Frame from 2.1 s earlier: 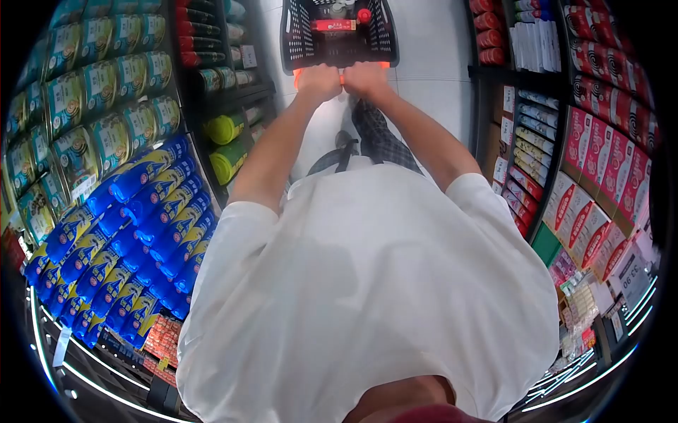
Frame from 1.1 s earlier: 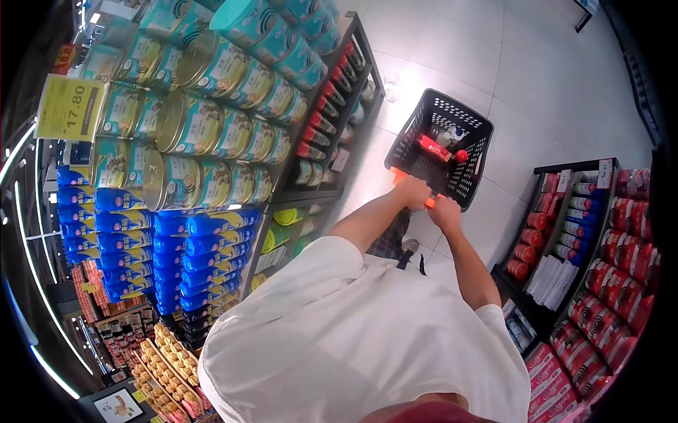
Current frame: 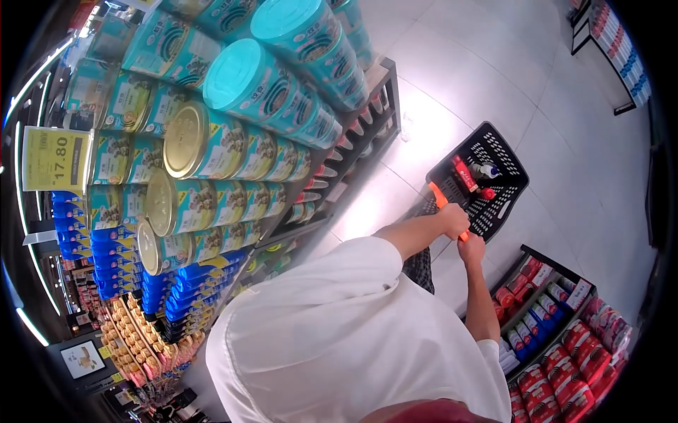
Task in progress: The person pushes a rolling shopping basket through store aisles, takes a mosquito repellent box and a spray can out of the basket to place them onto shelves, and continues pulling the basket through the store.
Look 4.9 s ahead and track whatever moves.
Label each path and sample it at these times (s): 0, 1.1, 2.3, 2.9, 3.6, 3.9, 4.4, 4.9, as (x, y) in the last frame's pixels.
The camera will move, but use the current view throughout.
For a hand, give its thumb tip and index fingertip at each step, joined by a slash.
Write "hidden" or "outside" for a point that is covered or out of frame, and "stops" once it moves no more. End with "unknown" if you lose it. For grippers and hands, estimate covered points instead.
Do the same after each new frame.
black rolling shopping basket with orange handle: (478, 182) (532, 157) (570, 144) (588, 156) (603, 182) (609, 186) (609, 189) (605, 211)
left hand: (453, 233)/(453, 228) (496, 182)/(494, 176) (548, 137)/(546, 137) (572, 138)/(571, 137) (588, 154)/(588, 155) (598, 162)/(597, 162) (598, 166)/(597, 168) (596, 190)/(595, 190)
right hand: (460, 237)/(465, 238) (499, 192)/(500, 195) (544, 152)/(543, 155) (567, 148)/(566, 152) (580, 164)/(578, 166) (589, 169)/(588, 172) (594, 174)/(592, 176) (594, 195)/(591, 196)

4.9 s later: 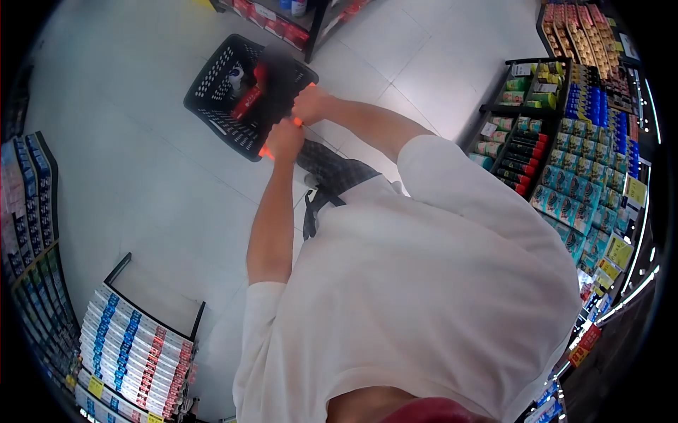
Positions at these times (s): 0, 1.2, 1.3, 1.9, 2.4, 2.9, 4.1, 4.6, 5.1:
black rolling shopping basket with orange handle: (251, 95) (155, 41) (146, 41) (119, 33) (107, 19) (103, 7) (82, 4) hidden hidden
left hand: (298, 127)/(291, 127) (192, 57)/(187, 62) (183, 53)/(178, 59) (143, 42)/(142, 45) (121, 34)/(119, 39) (108, 25)/(105, 32) (84, 14)/(82, 19) (79, 8)/(78, 11) unknown
right hand: (308, 118)/(311, 115) (200, 50)/(203, 47) (191, 48)/(194, 44) (149, 36)/(153, 33) (125, 29)/(128, 26) (108, 22)/(108, 21) (90, 12)/(91, 12) (82, 5)/(84, 5) unknown

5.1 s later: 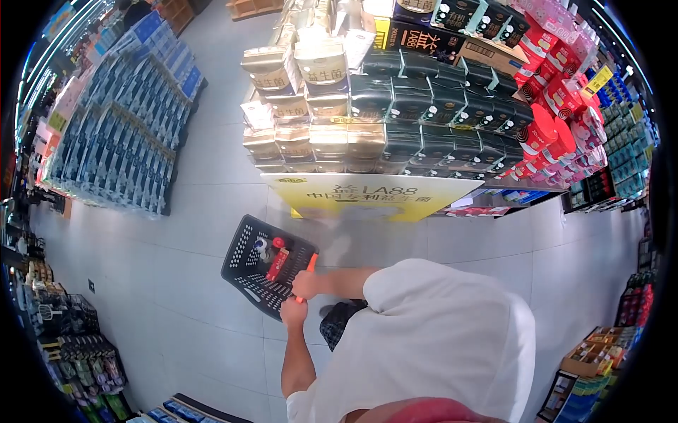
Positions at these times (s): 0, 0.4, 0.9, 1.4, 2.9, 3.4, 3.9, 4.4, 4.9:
black rolling shopping basket with orange handle: (269, 265) (237, 250) (207, 230) (194, 202) (183, 121) (195, 97) (202, 82) (205, 67) (212, 56)
left hand: (302, 299)/(298, 302) (266, 287)/(263, 287) (231, 268)/(228, 267) (205, 241)/(203, 241) (178, 147)/(178, 148) (184, 123)/(183, 125) (189, 106)/(188, 107) (192, 86)/(191, 87) (198, 72)/(198, 72)
right hand: (304, 294)/(305, 292) (270, 281)/(271, 279) (234, 263)/(236, 261) (209, 238)/(212, 236) (185, 148)/(189, 148) (186, 121)/(190, 121) (190, 104)/(194, 102) (195, 86)/(198, 86) (203, 74)/(206, 75)

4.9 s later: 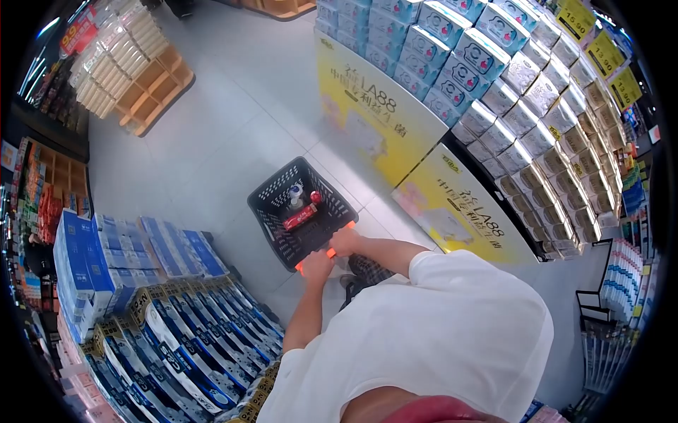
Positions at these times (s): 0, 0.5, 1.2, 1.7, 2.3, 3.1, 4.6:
black rolling shopping basket with orange handle: (302, 213) (275, 172) (245, 131) (228, 107) (222, 79) (227, 46) (270, 12)
left hand: (330, 258)/(324, 258) (297, 216)/(291, 216) (257, 171)/(250, 173) (234, 139)/(229, 142) (220, 104)/(218, 106) (220, 65)/(218, 67) (246, 23)/(246, 25)
right hand: (339, 252)/(341, 248) (305, 209)/(308, 206) (263, 166)/(265, 163) (242, 137)/(246, 137) (229, 106)/(233, 104) (226, 65)/(229, 67) (246, 23)/(249, 25)

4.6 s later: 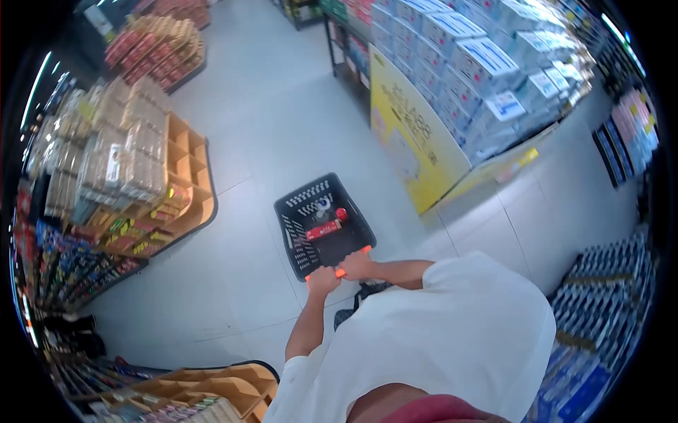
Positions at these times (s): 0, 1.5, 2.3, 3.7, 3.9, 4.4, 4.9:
black rolling shopping basket with orange handle: (324, 225) (305, 169) (294, 137) (292, 104) (291, 100) (291, 95) (292, 88)
left hand: (337, 277)/(333, 276) (294, 172)/(291, 173) (278, 128)/(274, 129) (274, 80)/(270, 81) (274, 76)/(271, 77) (271, 65)/(270, 66) (270, 57)/(268, 58)
right hand: (345, 275)/(348, 270) (304, 174)/(309, 172) (284, 125)/(287, 125) (281, 80)/(284, 81) (280, 76)/(283, 77) (277, 63)/(279, 65) (277, 56)/(279, 57)

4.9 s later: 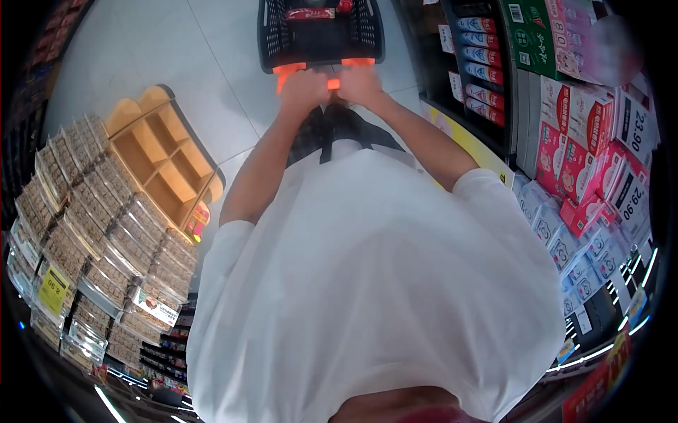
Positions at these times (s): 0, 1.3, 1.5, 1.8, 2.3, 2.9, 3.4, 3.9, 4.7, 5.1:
black rolling shopping basket with orange handle: (321, 26) outside outside outside outside outside stops
red and white mosquito repellent box: (311, 14) (311, 14) (311, 14) (311, 14) (311, 14) (311, 14) (311, 14) outside outside hidden
left hand: (324, 87)/(318, 83) outside outside outside unknown
right hand: (344, 89)/(347, 86) outside outside outside unknown

